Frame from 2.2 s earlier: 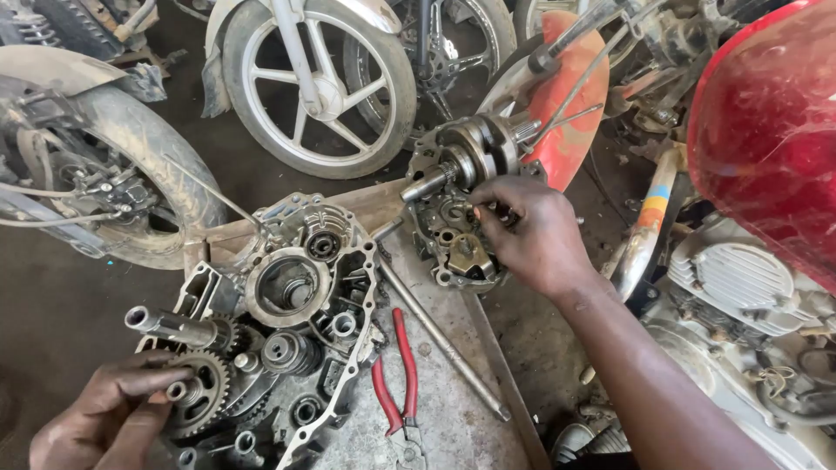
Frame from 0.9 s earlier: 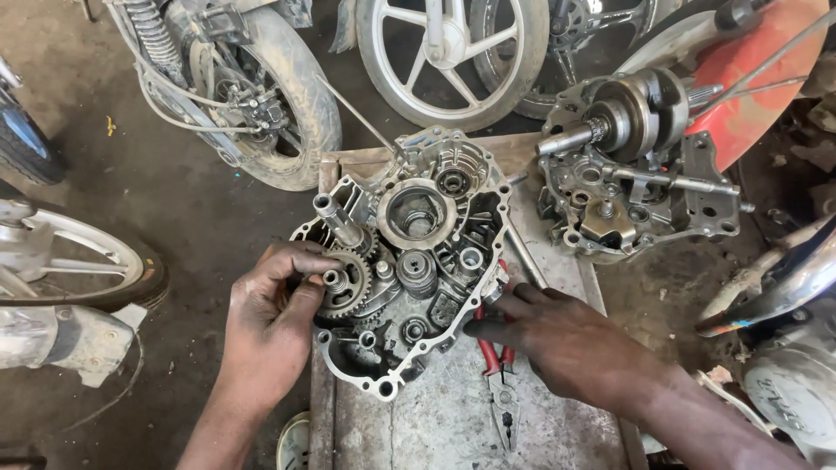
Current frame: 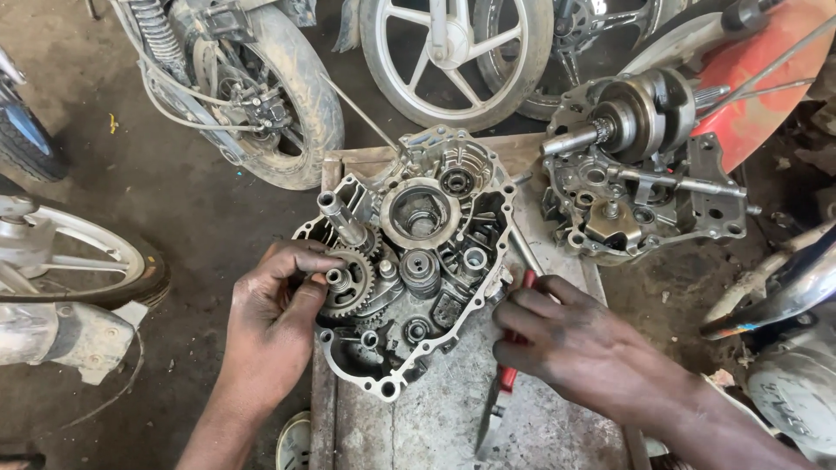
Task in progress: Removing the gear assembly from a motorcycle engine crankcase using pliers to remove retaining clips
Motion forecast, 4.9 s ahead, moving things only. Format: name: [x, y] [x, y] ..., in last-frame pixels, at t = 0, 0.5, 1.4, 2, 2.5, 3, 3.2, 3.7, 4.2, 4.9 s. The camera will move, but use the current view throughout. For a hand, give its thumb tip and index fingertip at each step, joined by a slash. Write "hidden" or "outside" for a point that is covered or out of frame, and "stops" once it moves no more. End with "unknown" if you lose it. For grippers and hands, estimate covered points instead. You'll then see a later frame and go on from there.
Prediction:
red-handled pliers: [507, 369] [499, 261] [468, 246] [467, 248] [473, 249] [476, 248] [466, 246] [469, 241] [472, 241] [486, 258]
left hand: [316, 281]/[345, 272] [314, 282]/[342, 273] [314, 281]/[339, 273] [312, 280]/[338, 275] [314, 279]/[340, 274] [312, 280]/[339, 274] [311, 280]/[339, 273] [312, 281]/[339, 273] [312, 282]/[339, 272] [383, 325]/[331, 233]
right hand: [530, 349]/[518, 354] [527, 281]/[523, 279] [530, 255]/[495, 240] [538, 255]/[524, 240] [546, 252]/[525, 252] [578, 248]/[502, 245] [570, 259]/[477, 222] [560, 236]/[463, 207] [555, 243]/[470, 211] [518, 308]/[503, 248]

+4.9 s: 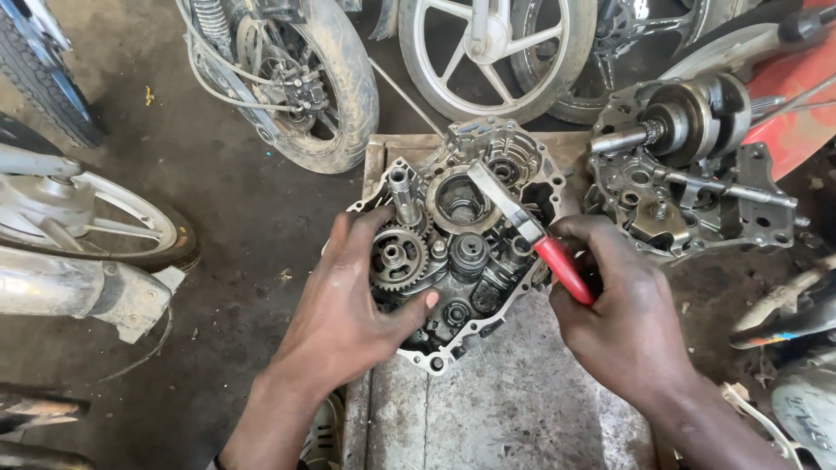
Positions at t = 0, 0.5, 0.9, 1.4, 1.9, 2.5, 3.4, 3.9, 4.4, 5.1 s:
left hand: [437, 301]/[389, 211] [425, 292]/[392, 220] [425, 288]/[394, 229] [426, 287]/[395, 222] [426, 285]/[399, 242] [425, 285]/[399, 226] [421, 227]/[409, 236] [418, 232]/[403, 213] [438, 279]/[385, 163] [432, 264]/[386, 167]
right hand: [569, 295]/[559, 236] [556, 284]/[545, 240] [565, 281]/[549, 236] stops

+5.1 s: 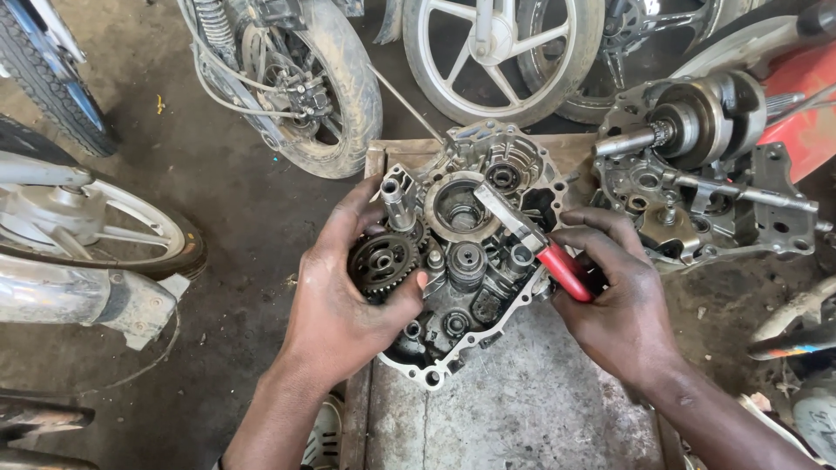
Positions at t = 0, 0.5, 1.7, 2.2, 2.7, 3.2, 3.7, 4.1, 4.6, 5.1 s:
red-handled pliers: [543, 249] [544, 249] [542, 250] [542, 250] [570, 217] [557, 219] [560, 224] stops
large steel gear: [383, 262] [345, 265] [350, 310] [350, 301] [412, 370] [439, 329] [476, 331] [485, 336] [481, 307] [489, 301]
small metal bushing ring: hidden [386, 268] [386, 268] [384, 267] [449, 297] [449, 269] [488, 277] [506, 290] [483, 305] [492, 301]
left hand: [421, 276]/[373, 176] [360, 237]/[369, 205] [406, 283]/[382, 248] [395, 273]/[387, 259] [461, 316]/[457, 298] [448, 262]/[467, 261] [492, 283]/[506, 262] [505, 303]/[533, 282] [472, 317]/[475, 231] [493, 311]/[485, 237]
right hand: [563, 293]/[548, 246] [562, 294]/[548, 244] [560, 296]/[548, 244] [561, 296]/[545, 244] [567, 272]/[600, 199] [596, 261]/[568, 231] [521, 309]/[509, 270] [508, 300]/[512, 291] [490, 325]/[503, 322] [493, 321]/[497, 309]

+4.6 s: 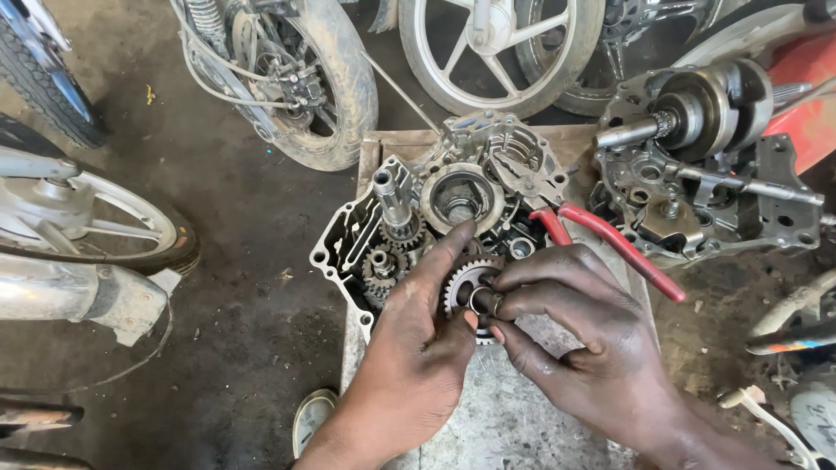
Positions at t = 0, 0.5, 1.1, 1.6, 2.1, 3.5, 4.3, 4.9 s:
large steel gear: [478, 302] [487, 296] [483, 299] [481, 295] [493, 297] [502, 296] [503, 299] [505, 303]
small metal bushing ring: [481, 300] [489, 296] [483, 299] [482, 296] [494, 306] [500, 301] [499, 309] hidden
left hand: [469, 312]/[472, 223] [491, 306]/[483, 229] [485, 305]/[478, 242] [489, 302]/[479, 245] [495, 300]/[490, 244] [498, 301]/[483, 241] [491, 313]/[495, 264] [470, 298]/[466, 248]
right hand: [488, 320]/[501, 317] [491, 316]/[495, 304] [484, 314]/[484, 298] [490, 317]/[491, 280] [499, 311]/[511, 263] [502, 313]/[511, 269] [503, 310]/[501, 286] [506, 316]/[510, 296]

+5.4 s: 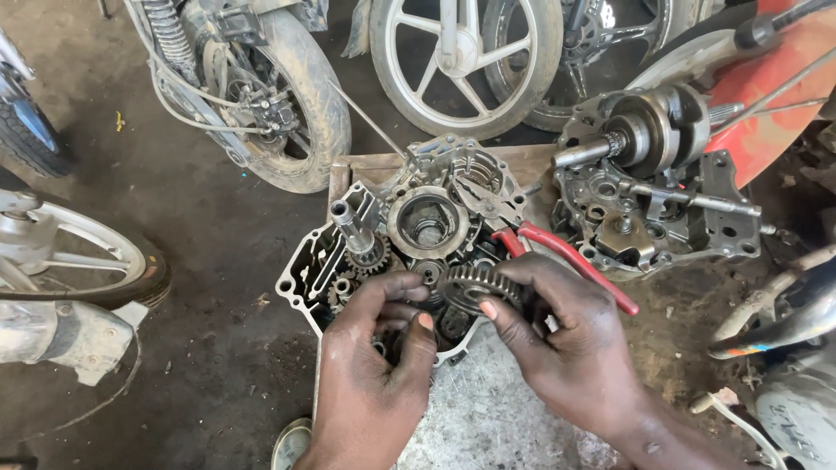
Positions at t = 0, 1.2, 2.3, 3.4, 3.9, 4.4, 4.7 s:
red-handled pliers: [520, 236] [520, 236] [513, 240] [471, 276] [460, 268] [471, 267] [470, 271]
large steel gear: [481, 290] [516, 193] stops
left hand: [422, 321]/[422, 279] [437, 326]/[442, 301] [349, 317]/[343, 258] [359, 310]/[353, 266] [353, 310]/[342, 256] stops
right hand: [484, 305]/[490, 285] [533, 213]/[544, 177] [515, 316]/[503, 277] [588, 319]/[492, 271] [571, 291]/[514, 261] [588, 263]/[495, 247] [574, 262]/[504, 241]

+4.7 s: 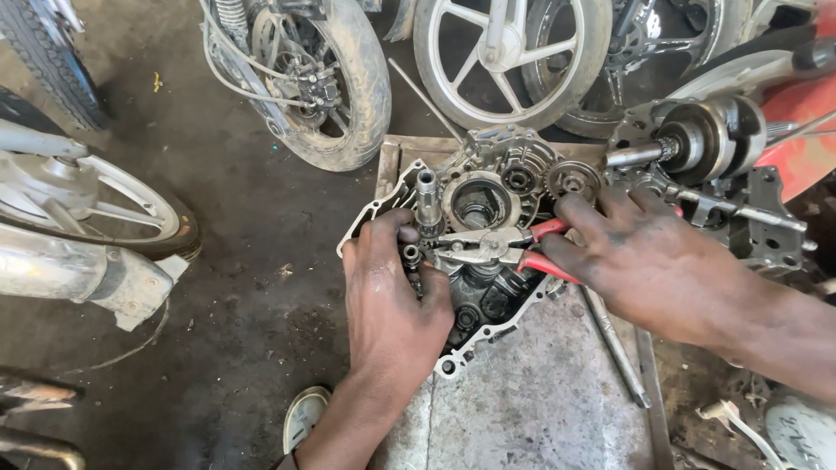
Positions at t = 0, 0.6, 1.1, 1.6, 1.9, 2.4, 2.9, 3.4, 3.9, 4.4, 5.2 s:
red-handled pliers: [536, 247] [535, 247] [535, 264] [530, 261] [528, 259] [531, 263] [535, 258] stops
steel shift fork pin: [457, 247] [459, 244] [462, 239] [455, 237] [453, 236] [453, 234] [454, 228] stops
right hand: [632, 249]/[566, 223] [642, 265]/[566, 251] [597, 308]/[553, 281] [583, 300]/[542, 275] [594, 306]/[544, 270] [599, 316]/[546, 283] [603, 311]/[550, 274] [594, 298]/[555, 272] [606, 297]/[555, 266] [609, 298]/[553, 266] [609, 309]/[560, 282]

